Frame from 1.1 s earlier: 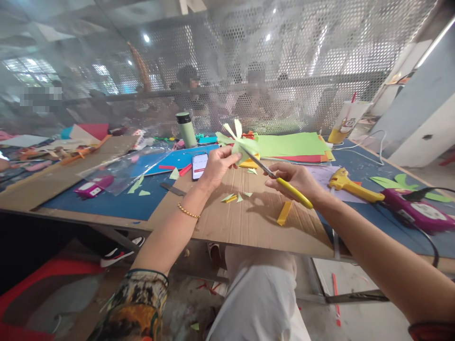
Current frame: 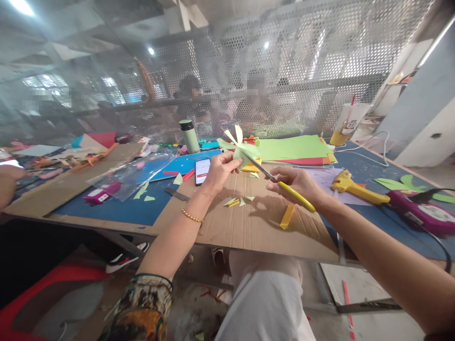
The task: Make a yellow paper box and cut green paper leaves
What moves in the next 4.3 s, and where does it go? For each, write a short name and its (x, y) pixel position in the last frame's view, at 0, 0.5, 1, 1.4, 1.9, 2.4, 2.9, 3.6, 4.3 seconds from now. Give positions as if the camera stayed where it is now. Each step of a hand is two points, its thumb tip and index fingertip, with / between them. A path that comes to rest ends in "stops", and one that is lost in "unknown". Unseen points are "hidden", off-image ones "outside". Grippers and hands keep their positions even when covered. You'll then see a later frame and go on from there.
left hand: (244, 160)/(239, 166) (244, 160)/(239, 166) (243, 160)/(238, 167) (244, 159)/(238, 167) (245, 160)/(239, 167) (244, 160)/(239, 167) (247, 158)/(238, 167) (248, 158)/(238, 168) (236, 155)/(231, 163)

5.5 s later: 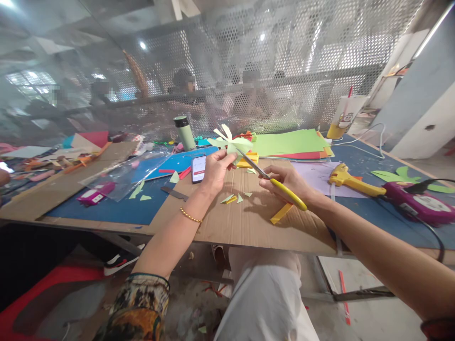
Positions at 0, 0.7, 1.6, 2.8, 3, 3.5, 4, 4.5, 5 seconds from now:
left hand: (237, 154)/(234, 161) (238, 154)/(235, 161) (241, 157)/(239, 160) (242, 156)/(240, 157) (242, 156)/(240, 157) (240, 151)/(237, 157) (231, 152)/(228, 156) (235, 154)/(229, 155) (230, 153)/(222, 157)

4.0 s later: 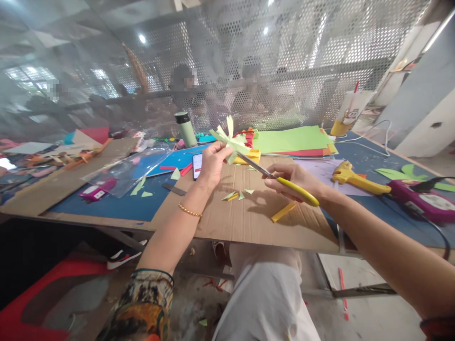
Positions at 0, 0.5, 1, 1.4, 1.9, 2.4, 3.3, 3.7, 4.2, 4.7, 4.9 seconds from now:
left hand: (233, 149)/(229, 153) (237, 151)/(231, 151) (232, 149)/(224, 154) (233, 150)/(226, 152) (234, 149)/(226, 152) (237, 152)/(231, 154) (233, 149)/(226, 151) (231, 149)/(227, 152) (238, 152)/(232, 153) stops

